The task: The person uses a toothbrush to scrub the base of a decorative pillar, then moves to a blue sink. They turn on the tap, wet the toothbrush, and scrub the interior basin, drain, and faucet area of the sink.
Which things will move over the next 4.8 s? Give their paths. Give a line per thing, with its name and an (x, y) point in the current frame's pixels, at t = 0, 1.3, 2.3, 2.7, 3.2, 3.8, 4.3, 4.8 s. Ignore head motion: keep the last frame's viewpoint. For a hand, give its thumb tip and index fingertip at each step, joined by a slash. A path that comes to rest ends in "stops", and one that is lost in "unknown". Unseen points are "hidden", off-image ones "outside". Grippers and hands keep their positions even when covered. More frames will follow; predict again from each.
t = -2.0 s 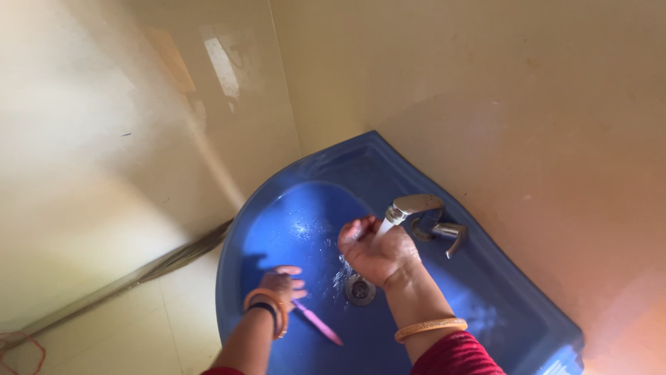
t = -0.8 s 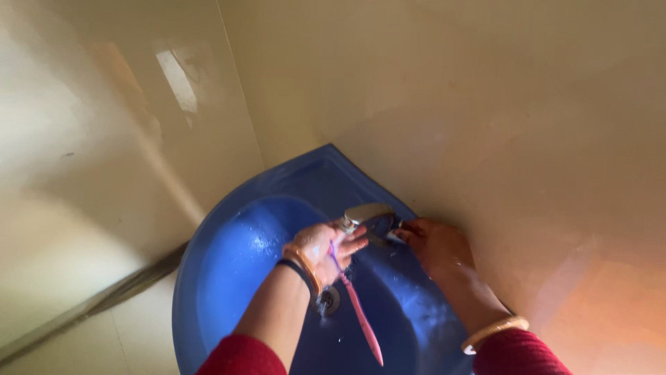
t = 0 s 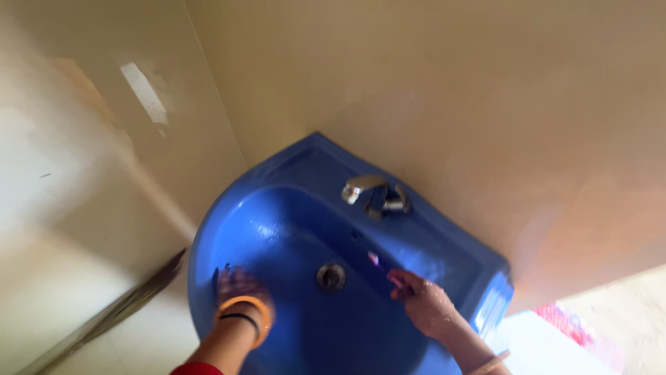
pink and purple toothbrush: (396, 280) (346, 307) (271, 332) (262, 325) (276, 301) (264, 296) (250, 289) (243, 281)
left hand: (267, 303)/(260, 282) (198, 303)/(198, 270) (196, 279)/(187, 251) (184, 271)/(171, 246) (187, 274)/(173, 245) (183, 266)/(173, 239) (186, 256)/(170, 233) (194, 250)/(175, 226)
right hand: (397, 287)/(391, 272) (353, 318)/(344, 297) (279, 328)/(264, 330) (266, 325)/(263, 321) (274, 300)/(277, 305) (276, 303)/(271, 299) (268, 294)/(263, 290) (257, 281)/(250, 286)

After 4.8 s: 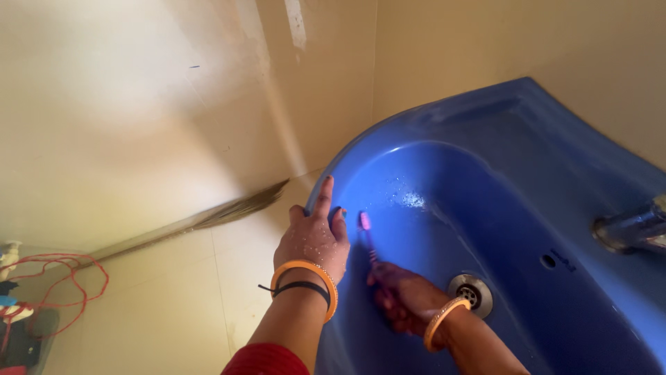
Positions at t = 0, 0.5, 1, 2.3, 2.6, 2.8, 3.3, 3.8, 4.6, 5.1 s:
pink and purple toothbrush: (376, 266) (375, 257) (374, 253) (421, 226) (432, 222) (407, 228) (397, 225) (421, 218) (463, 196) (454, 234)
left hand: (339, 210)/(322, 175) (333, 207)/(317, 172) (335, 210)/(320, 172) (336, 232)/(344, 172) (340, 222)/(344, 173) (345, 217)/(346, 170) (346, 224)/(342, 167) (344, 226)/(338, 165) (347, 229)/(338, 168) (351, 230)/(340, 168)
right hand: (392, 273)/(382, 275) (383, 259)/(375, 249) (389, 259)/(387, 250) (416, 230)/(416, 224) (426, 226)/(430, 223) (409, 230)/(409, 226) (407, 224)/(407, 221) (428, 223)/(420, 215) (458, 200)/(447, 200) (459, 234)/(467, 221)

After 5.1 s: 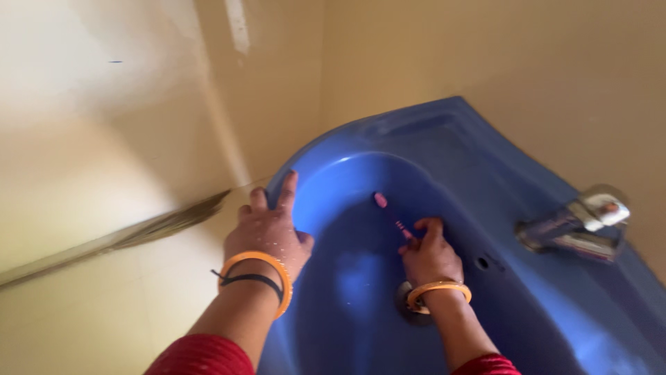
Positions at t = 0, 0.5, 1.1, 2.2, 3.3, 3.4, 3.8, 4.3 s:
pink and purple toothbrush: (408, 234) (438, 221) (422, 229) (481, 319) (638, 364) (626, 360) (614, 350) outside
left hand: (302, 237)/(288, 169) (301, 236)/(289, 172) (300, 237)/(286, 175) (294, 240)/(291, 177) outside outside (311, 359)/(291, 348) outside
right hand: (413, 234)/(420, 220) (440, 237)/(432, 223) (432, 243)/(419, 225) (500, 342)/(476, 315) outside/(639, 354) outside/(631, 351) (635, 366)/(622, 347) outside

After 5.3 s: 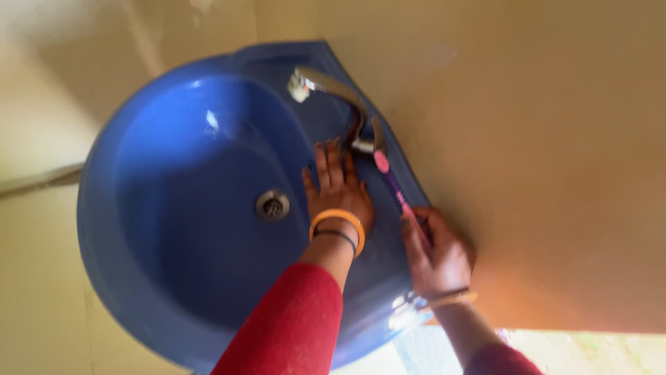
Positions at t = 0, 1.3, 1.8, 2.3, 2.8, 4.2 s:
pink and purple toothbrush: (406, 208) (403, 202) (409, 193) (404, 192) (395, 186) (388, 192)
left hand: (367, 179)/(349, 145) (318, 157)/(292, 153) (347, 288)/(336, 256) (355, 200)/(316, 187) (317, 145)/(308, 121) (360, 214)/(321, 184)
right hand: (411, 220)/(417, 214) (405, 213)/(403, 216) (411, 208)/(412, 208) (406, 205)/(409, 205) (397, 199)/(399, 198) (393, 205)/(400, 205)

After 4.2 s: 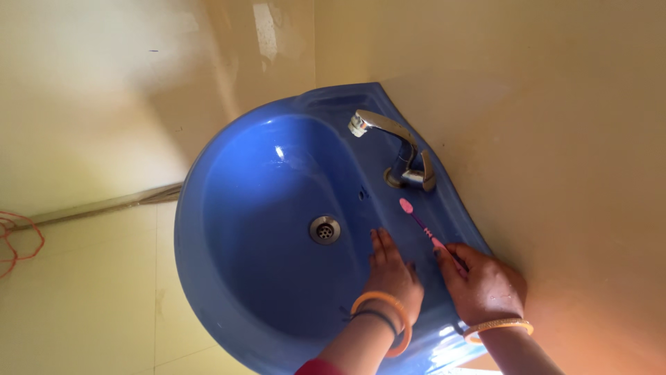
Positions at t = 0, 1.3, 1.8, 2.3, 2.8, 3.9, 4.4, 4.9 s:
pink and purple toothbrush: (435, 242) (428, 233) (428, 228) (437, 231) (389, 256) (377, 244) (381, 239) (383, 242)
left hand: (410, 258)/(378, 230) (408, 243)/(386, 211) (380, 209)/(357, 202) (315, 236)/(289, 224) (273, 210)/(251, 185) (373, 274)/(365, 248) (350, 230)/(350, 209) (341, 276)/(359, 251)
right hand: (439, 253)/(445, 253) (440, 250)/(439, 243) (445, 247)/(441, 241) (442, 240)/(446, 241) (395, 270)/(402, 266) (380, 256)/(390, 258) stops

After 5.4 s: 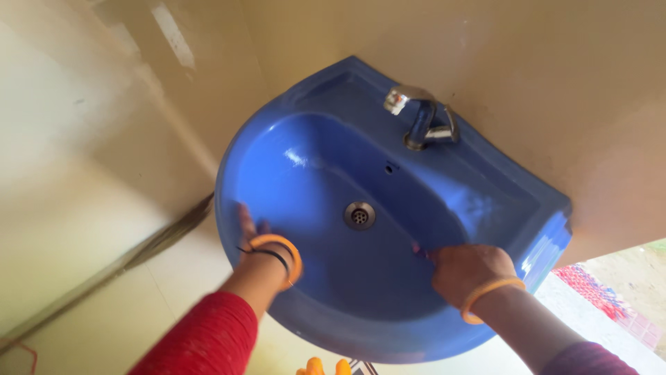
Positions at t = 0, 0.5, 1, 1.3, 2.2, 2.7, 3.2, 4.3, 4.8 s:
pink and purple toothbrush: (441, 265) (386, 230) (404, 272) (382, 241) (386, 246) (348, 254) (321, 240) (355, 225) (360, 236)
left hand: (278, 272)/(286, 255) (280, 221)/(271, 198) (271, 218)/(265, 205) (273, 214)/(266, 207) (267, 202)/(263, 192) (251, 193)/(236, 162) (247, 193)/(230, 159) (254, 186)/(235, 154) (253, 185)/(233, 154)
right hand: (441, 261)/(437, 257) (390, 238)/(387, 229) (403, 281)/(408, 287) (386, 244)/(381, 241) (393, 258)/(376, 251) (365, 253)/(349, 254) (333, 244)/(313, 238) (362, 235)/(354, 233) (365, 236)/(361, 235)

